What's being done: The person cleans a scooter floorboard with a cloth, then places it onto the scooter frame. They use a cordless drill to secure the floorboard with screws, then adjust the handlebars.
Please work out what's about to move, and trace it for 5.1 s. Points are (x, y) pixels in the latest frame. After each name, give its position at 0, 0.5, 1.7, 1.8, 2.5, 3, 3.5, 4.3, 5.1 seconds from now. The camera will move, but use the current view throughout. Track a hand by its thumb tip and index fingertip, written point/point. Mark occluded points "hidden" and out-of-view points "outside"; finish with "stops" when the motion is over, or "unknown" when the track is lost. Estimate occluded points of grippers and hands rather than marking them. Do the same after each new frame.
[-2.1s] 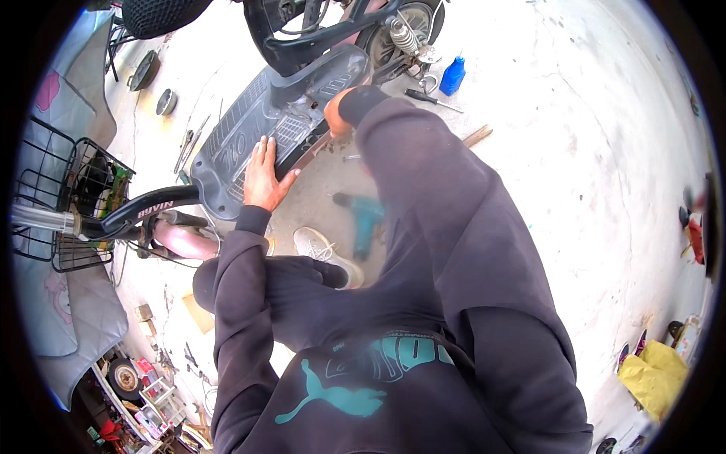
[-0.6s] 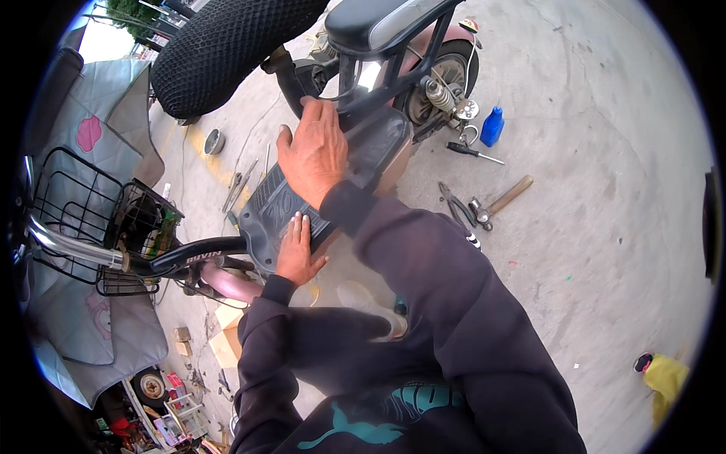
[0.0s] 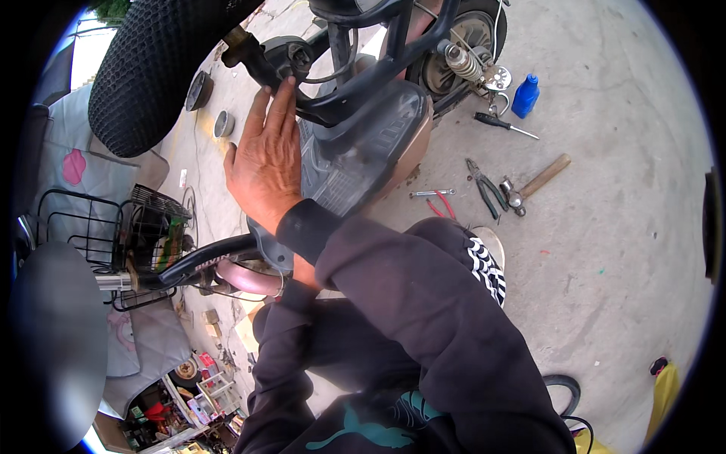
teal cordless drill: (412, 292) (412, 292) hidden hidden (425, 263) (455, 248) (450, 229) (395, 243) (406, 241)
left hand: (346, 255)/(342, 229) (361, 241)/(321, 203) (257, 254)/(256, 255) (250, 252)/(249, 251) (266, 265)/(264, 270) (256, 261)/(250, 250) (256, 263)/(251, 252) (230, 300)/(229, 291) (261, 301)/(264, 296)
right hand: (236, 145)/(271, 91) (265, 131)/(271, 90) unknown

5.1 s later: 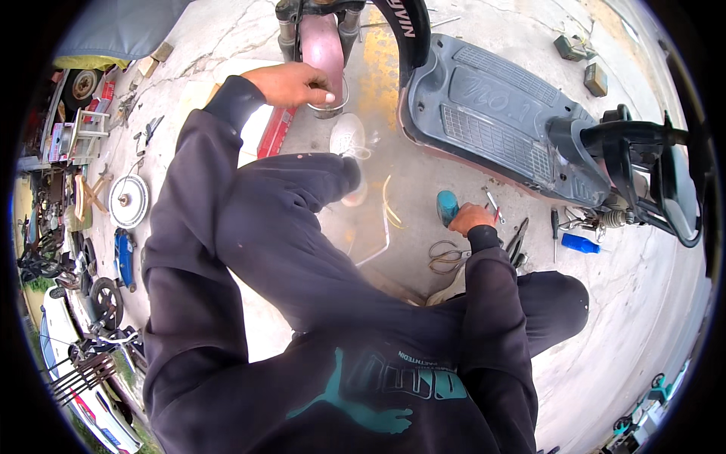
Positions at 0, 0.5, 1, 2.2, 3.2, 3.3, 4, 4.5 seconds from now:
teal cordless drill: (449, 210) (451, 211) (470, 211) hidden (442, 236) (440, 238) (435, 259) (417, 258)
left hand: (331, 103)/(324, 99) (291, 75)/(280, 88) (329, 278)/(311, 264) (322, 254)/(318, 261) (250, 166)/(256, 169) (242, 155)/(249, 157) (463, 251)/(465, 243) (483, 214)/(493, 207)
right hand: (453, 225)/(464, 222) (453, 226)/(465, 221) (467, 229)/(474, 223) (397, 203)/(401, 197) (438, 227)/(438, 226) (437, 229)/(436, 227) (415, 235)/(421, 232) (418, 239)/(428, 234)

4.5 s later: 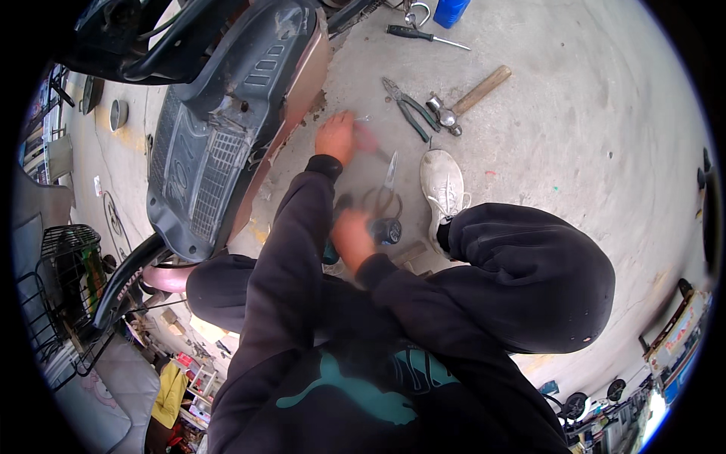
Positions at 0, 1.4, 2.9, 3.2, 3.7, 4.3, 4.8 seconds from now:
teal cordless drill: (363, 236) (361, 238) (370, 227) (379, 205) (402, 185) (379, 194) (360, 201)
small rusty screws: hidden hidden (399, 128) (243, 226) (204, 304) (209, 282) (198, 225)
left hand: (353, 134)/(351, 117) (378, 106)/(376, 103) (395, 127)/(405, 126) (241, 232)/(246, 202) (211, 304)/(200, 277) (225, 281)/(207, 260) (226, 186)/(202, 179)
right hand: (343, 229)/(346, 211) (336, 238)/(336, 220) (335, 216)/(313, 211) (333, 220)/(332, 202) (351, 194)/(356, 191) (353, 192)/(361, 188) (364, 209)/(370, 194)

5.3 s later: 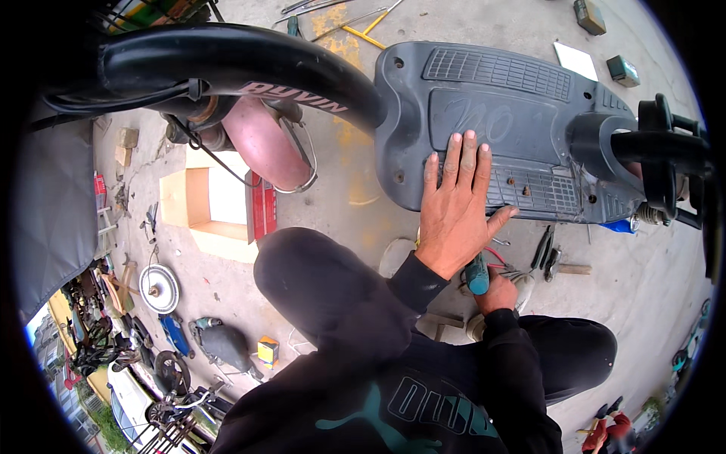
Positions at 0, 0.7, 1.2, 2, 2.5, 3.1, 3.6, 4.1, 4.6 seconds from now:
teal cordless drill: (478, 276) (479, 294) (479, 292) (471, 254) (456, 252) (465, 241) (469, 243) (471, 242) (474, 232)
left hand: (513, 209)/(485, 146) (505, 143)/(472, 79) (499, 138)/(471, 78) (472, 142)/(459, 115) (416, 162)/(429, 143) (420, 86)/(413, 48) (382, 91)/(357, 123) (347, 60)/(302, 37) (355, 47)/(299, 30)
right hand: (480, 283)/(487, 269) (479, 293)/(488, 283) (479, 297)/(487, 285) (478, 267)/(483, 260) (468, 255)/(468, 254) (474, 251)/(477, 250) (477, 251)/(479, 250) (475, 256)/(481, 248) (482, 249)/(490, 240)

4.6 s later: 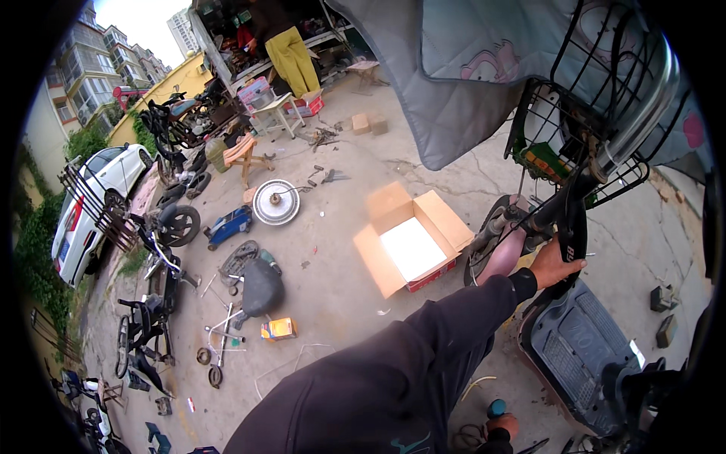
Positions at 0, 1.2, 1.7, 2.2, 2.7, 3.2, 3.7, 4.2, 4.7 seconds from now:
teal cordless drill: (498, 410) (490, 411) (485, 411) stops

